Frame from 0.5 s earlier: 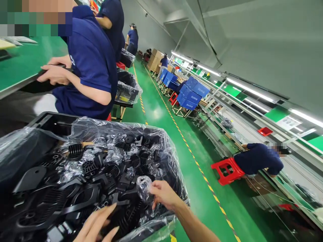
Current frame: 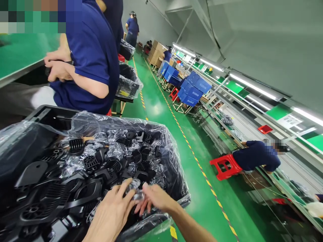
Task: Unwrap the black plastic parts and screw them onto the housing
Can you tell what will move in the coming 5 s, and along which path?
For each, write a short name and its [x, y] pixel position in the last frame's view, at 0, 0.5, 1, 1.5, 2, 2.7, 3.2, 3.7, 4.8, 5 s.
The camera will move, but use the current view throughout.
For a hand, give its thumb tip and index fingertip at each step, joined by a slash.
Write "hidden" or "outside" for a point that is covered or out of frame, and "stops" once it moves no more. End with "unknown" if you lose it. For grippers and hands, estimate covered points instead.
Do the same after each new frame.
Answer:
crumpled clear plastic wrappers: [135, 190] [126, 186] [136, 184] [124, 189] [105, 196] [125, 194] [111, 204] [130, 198] [105, 192] [105, 191]
clear plastic wrapper: [157, 180] [154, 185] [149, 179] hidden hidden hidden hidden hidden hidden hidden
clear plastic wrapper: hidden hidden [155, 196] [157, 191] [152, 190] hidden hidden hidden hidden hidden
clear plastic wrapper: hidden hidden hidden hidden hidden [156, 203] [155, 188] hidden hidden hidden
left hand: [131, 195]/[135, 190] [125, 181]/[129, 174] [142, 183]/[143, 178] [118, 177]/[118, 184] [139, 185]/[141, 170] [128, 177]/[121, 190] [143, 193]/[146, 178] [129, 187]/[127, 193] [136, 183]/[130, 194] [137, 183]/[131, 193]
right hand: [145, 180]/[138, 200] [155, 183]/[158, 183] [153, 178]/[152, 181] [157, 188]/[161, 190] [154, 181]/[155, 183] [156, 196]/[160, 196] [157, 182]/[154, 186] [151, 163]/[153, 158] [163, 156]/[165, 157] [164, 152]/[166, 152]

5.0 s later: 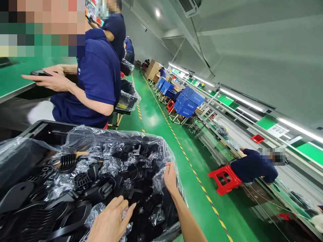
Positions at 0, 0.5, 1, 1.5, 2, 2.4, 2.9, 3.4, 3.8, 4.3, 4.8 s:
crumpled clear plastic wrappers: [98, 215] [98, 215] [97, 216] [98, 215] [98, 214] [112, 214] [113, 202] [50, 206] [53, 206] [46, 213] [39, 207]
clear plastic wrapper: [159, 179] [155, 180] [156, 178] [158, 180] [151, 173] [145, 177] hidden hidden hidden hidden hidden
clear plastic wrapper: hidden hidden hidden hidden [109, 168] [109, 168] [109, 168] [106, 167] [102, 164] [76, 180] hidden
left hand: [133, 205]/[125, 217] [131, 203]/[124, 216] [130, 203]/[124, 216] [129, 203]/[125, 215] [129, 202]/[126, 213] [129, 199]/[126, 196] [105, 197]/[112, 185] [44, 190]/[47, 192] [55, 195]/[63, 187] [46, 198]/[59, 197] [39, 196]/[48, 192]
right hand: [161, 167]/[163, 166] [150, 165]/[152, 166] [157, 160]/[159, 160] [155, 156]/[158, 157] [152, 155]/[154, 154] [148, 160]/[148, 162] [110, 161]/[112, 169] [107, 157]/[111, 157] [112, 149]/[110, 152] [84, 166]/[86, 168] [110, 148]/[113, 149]

